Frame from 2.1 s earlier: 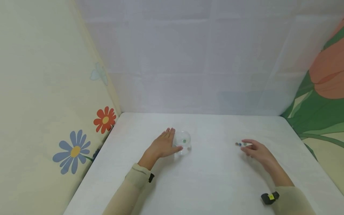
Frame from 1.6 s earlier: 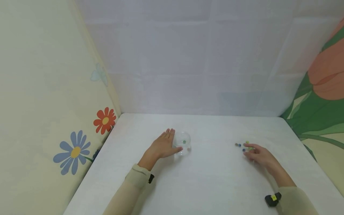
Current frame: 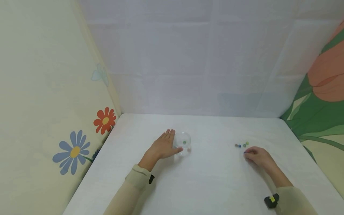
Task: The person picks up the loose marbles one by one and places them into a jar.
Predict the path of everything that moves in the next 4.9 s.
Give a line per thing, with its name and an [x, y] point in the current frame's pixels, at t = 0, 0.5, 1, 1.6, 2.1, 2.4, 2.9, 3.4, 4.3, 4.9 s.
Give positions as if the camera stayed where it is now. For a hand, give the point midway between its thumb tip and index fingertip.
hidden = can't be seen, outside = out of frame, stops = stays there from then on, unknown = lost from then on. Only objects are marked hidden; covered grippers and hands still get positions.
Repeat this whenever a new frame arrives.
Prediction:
blue glass marble: [245, 153] [243, 150] [238, 148] [232, 147] [226, 144] [221, 142] [214, 140] [207, 139] [194, 137] [187, 138]
right hand: [240, 153] [238, 151] [232, 149] [226, 147] [220, 145] [215, 143] [208, 141] [201, 140] [189, 139] [182, 139]

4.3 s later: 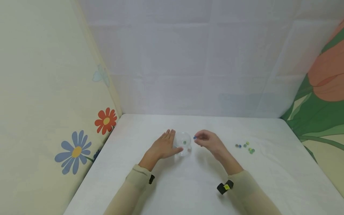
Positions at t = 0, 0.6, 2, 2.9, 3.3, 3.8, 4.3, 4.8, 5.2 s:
blue glass marble: [195, 137] [187, 138] [181, 142] stops
right hand: [189, 139] [182, 139] [184, 139] [211, 144] [221, 145] [236, 148] [246, 150] stops

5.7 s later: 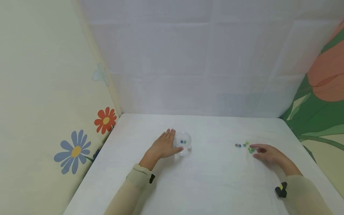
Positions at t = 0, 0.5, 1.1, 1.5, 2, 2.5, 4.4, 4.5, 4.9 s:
clear greenish glass marble: [253, 150] [254, 150] [255, 150] [255, 150] [252, 148] [247, 147] [218, 143] [216, 142] [209, 141]
right hand: [246, 151] [247, 152] [250, 151] [249, 151] [244, 148] [239, 147] [211, 143] [210, 143] [203, 142]

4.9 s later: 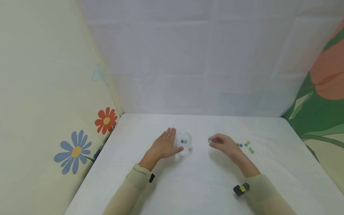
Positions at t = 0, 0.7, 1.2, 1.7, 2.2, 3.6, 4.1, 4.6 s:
clear greenish glass marble: [210, 141] [200, 138] [193, 137] [187, 135] [185, 135] hidden hidden hidden
right hand: [203, 142] [194, 139] [186, 137] [180, 136] [179, 136] [204, 135] [217, 137] [227, 138]

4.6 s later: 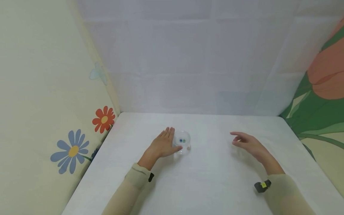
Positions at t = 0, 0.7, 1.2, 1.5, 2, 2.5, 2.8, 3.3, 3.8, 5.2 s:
right hand: [226, 137] [239, 137] [242, 137] [242, 138] [242, 140] [242, 141] [242, 141] [243, 142] [246, 141] [237, 142]

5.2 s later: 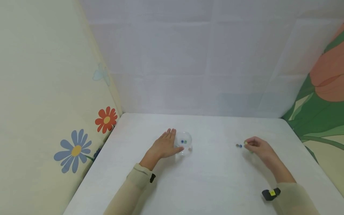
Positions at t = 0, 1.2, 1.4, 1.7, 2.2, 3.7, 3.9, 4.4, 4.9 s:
yellow-green glass marble: [246, 143] [235, 144] [233, 144] [229, 144] [222, 143] [203, 141] [202, 140] [196, 139] [191, 138]
right hand: [238, 144] [228, 144] [226, 144] [222, 145] [215, 144] [198, 142] [196, 142] [190, 140] [185, 139]

